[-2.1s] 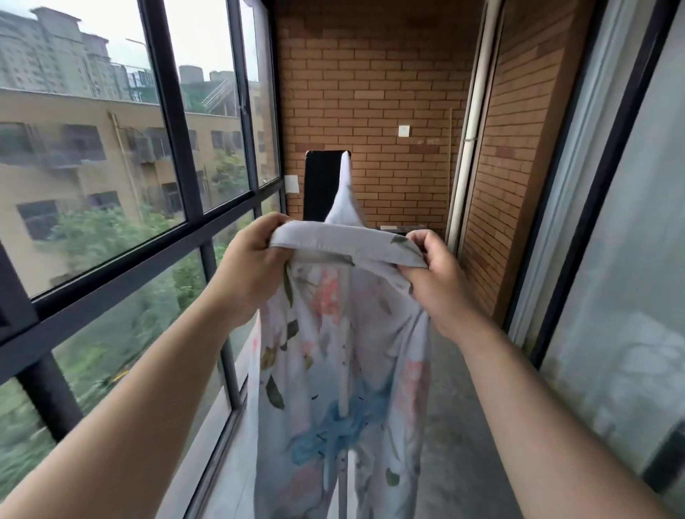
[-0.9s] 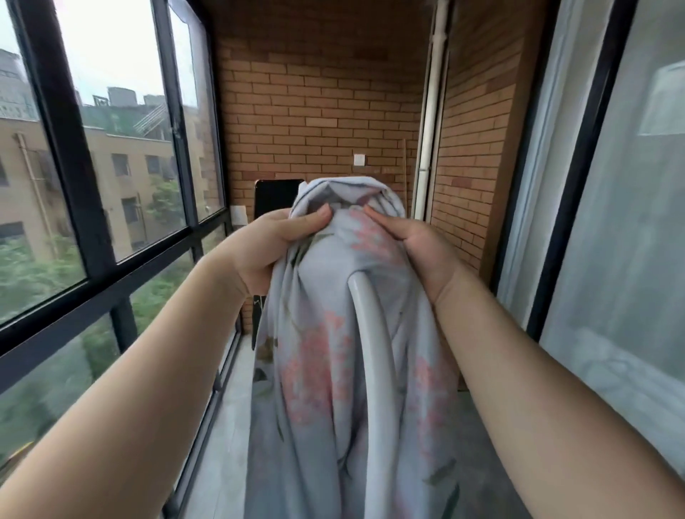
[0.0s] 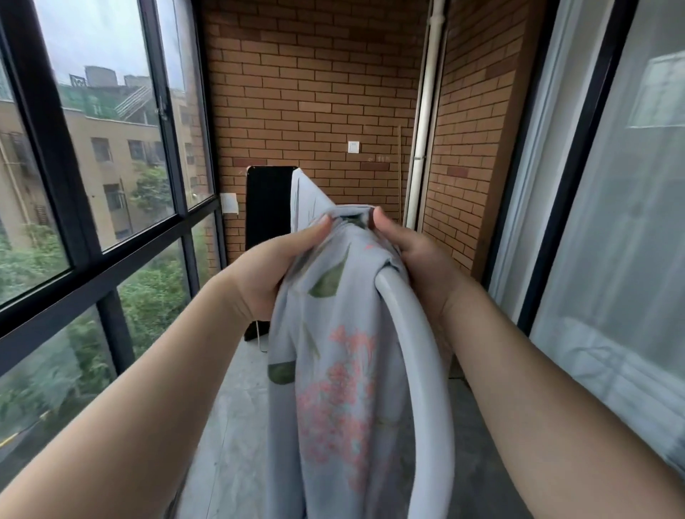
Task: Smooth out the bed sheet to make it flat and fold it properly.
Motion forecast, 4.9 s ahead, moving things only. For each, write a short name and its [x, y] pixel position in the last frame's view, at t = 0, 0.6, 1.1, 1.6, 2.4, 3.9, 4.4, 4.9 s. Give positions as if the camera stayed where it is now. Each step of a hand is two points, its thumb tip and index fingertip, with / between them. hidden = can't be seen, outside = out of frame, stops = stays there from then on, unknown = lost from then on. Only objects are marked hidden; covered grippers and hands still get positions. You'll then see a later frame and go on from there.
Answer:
white floral bed sheet: [340, 348] [362, 367] [398, 398] [382, 374] [358, 340] [356, 322] [357, 336] [362, 379]
left hand: [339, 228]/[366, 255] [363, 239]/[399, 248] [395, 303]/[433, 315] [366, 224]/[367, 254] [324, 265]/[336, 220] [330, 219]/[344, 238] [326, 223]/[341, 251] [351, 322]/[338, 305]
right hand: [365, 213]/[331, 236] [427, 230]/[369, 228] [497, 254]/[413, 239] [430, 233]/[382, 242] [366, 234]/[370, 223] unknown

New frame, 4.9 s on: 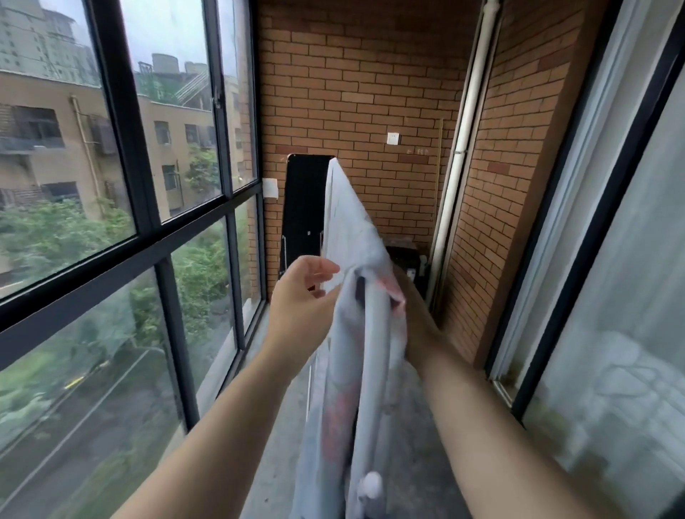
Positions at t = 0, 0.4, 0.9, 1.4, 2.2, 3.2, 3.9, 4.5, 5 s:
white floral bed sheet: [353, 332] [391, 405] [388, 417] [390, 426] [368, 400] [352, 422] [349, 407] [354, 421] [352, 430]
left hand: [349, 285]/[338, 271] [356, 338]/[364, 319] [360, 299]/[364, 305] [332, 307]/[324, 333] [322, 293]/[349, 249] [295, 366]/[297, 403] [261, 457]/[272, 456] [255, 474]/[260, 489] outside/[257, 516]
right hand: [376, 278]/[374, 266] [405, 357]/[385, 331] [394, 317]/[402, 328] [445, 307]/[446, 319] [420, 292]/[425, 287] [409, 381]/[412, 398] [439, 444]/[438, 444] [450, 499]/[448, 478] outside

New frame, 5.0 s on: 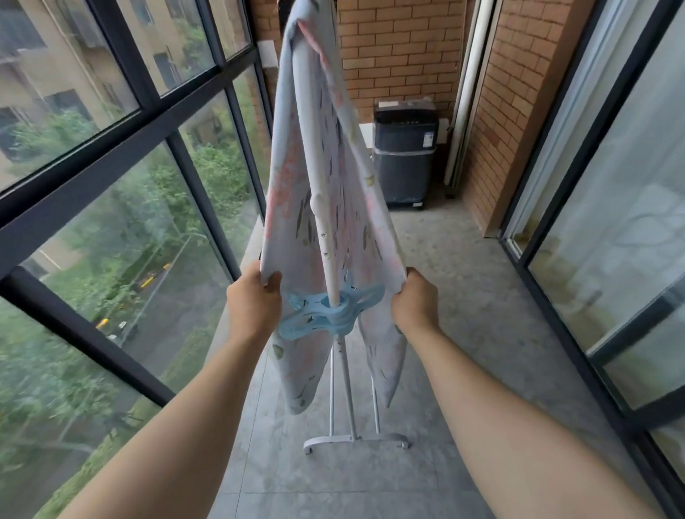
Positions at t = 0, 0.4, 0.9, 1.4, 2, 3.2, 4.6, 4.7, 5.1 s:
white floral bed sheet: [334, 219] [326, 210] [329, 228] [330, 269] [336, 336] [354, 324] [354, 338] [354, 338] [361, 341]
left hand: [270, 275]/[270, 274] [264, 279]/[264, 288] [275, 293]/[274, 302] [275, 313]/[275, 318] [298, 326]/[297, 333] [324, 396]/[324, 401] [327, 430]/[328, 425] [328, 427]/[331, 424] [340, 428]/[345, 429]
right hand: [404, 291]/[398, 281] [398, 310]/[397, 296] [381, 294]/[392, 303] [387, 302]/[392, 303] [374, 325]/[381, 320] [368, 391]/[370, 394] [370, 414]/[374, 413] [367, 418]/[372, 418] [362, 423]/[366, 426]

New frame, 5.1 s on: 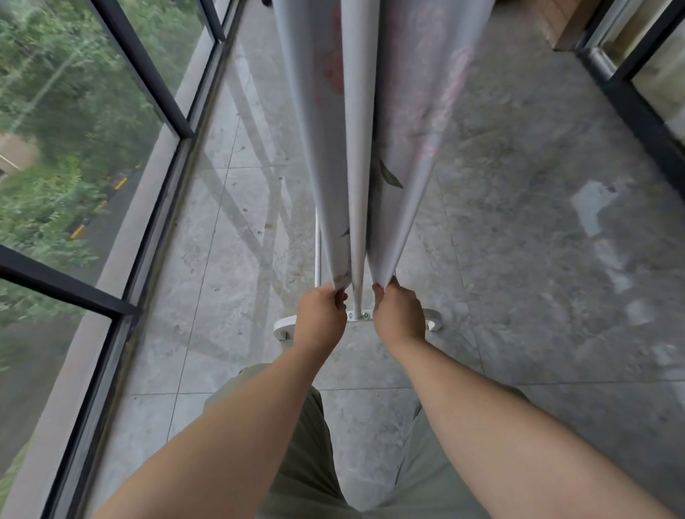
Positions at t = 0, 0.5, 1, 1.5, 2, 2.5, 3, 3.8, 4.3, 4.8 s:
white floral bed sheet: [380, 112] [383, 99] [381, 95] [377, 79] outside hidden hidden hidden hidden hidden
left hand: [333, 293]/[343, 296] [338, 299]/[345, 304] [338, 302]/[350, 305] [335, 302]/[348, 302] [325, 297]/[333, 258] unknown
right hand: [377, 284]/[383, 291] [371, 297]/[370, 307] [372, 295]/[369, 303] [372, 295]/[371, 300] [406, 295]/[397, 274] unknown

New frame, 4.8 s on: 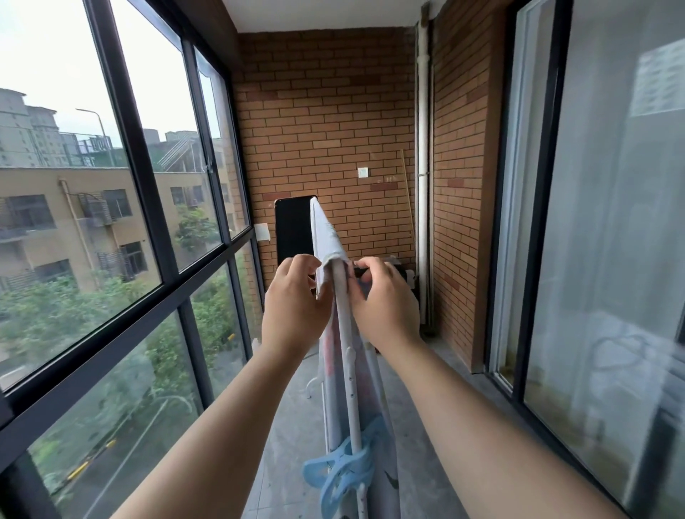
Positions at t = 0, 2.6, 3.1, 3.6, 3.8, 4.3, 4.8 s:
white floral bed sheet: [353, 348] [354, 325] [353, 341] [351, 336] [348, 328] [344, 311] [335, 298]
right hand: [349, 269]/[360, 266] [341, 245]/[330, 260] [350, 249]/[336, 261] [357, 239]/[337, 254] [354, 229]/[330, 251] [343, 226]/[333, 234] [333, 227]/[324, 230]

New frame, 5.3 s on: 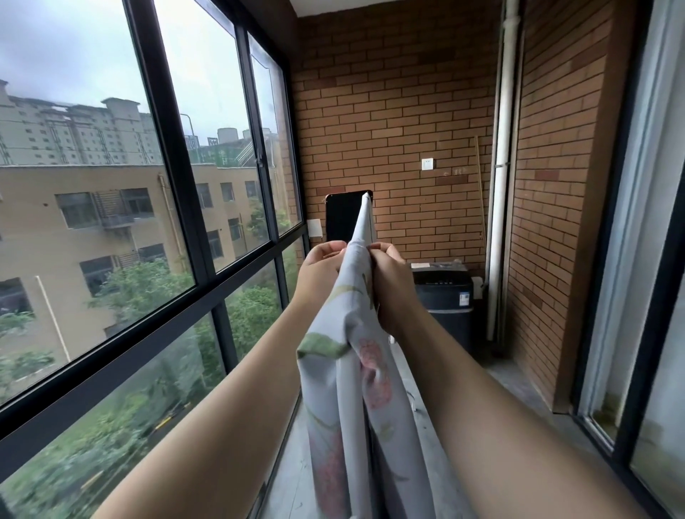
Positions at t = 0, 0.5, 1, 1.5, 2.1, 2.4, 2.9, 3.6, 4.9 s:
white floral bed sheet: [359, 364] [359, 438] outside [345, 485] [358, 495] [373, 488] [364, 478] [357, 483] [363, 501]
left hand: [354, 251]/[348, 253] [316, 324]/[336, 323] [312, 349]/[286, 407] [296, 365]/[314, 303] [317, 342]/[316, 356] [330, 320]/[322, 340] [279, 362]/[282, 397] [274, 384]/[309, 388] outside
right hand: [368, 257]/[361, 254] [374, 318]/[362, 318] [346, 379]/[360, 374] [386, 358]/[389, 363] [357, 367]/[377, 307] [372, 318]/[399, 295] [418, 359]/[401, 348] [418, 390]/[408, 390] [468, 513]/outside

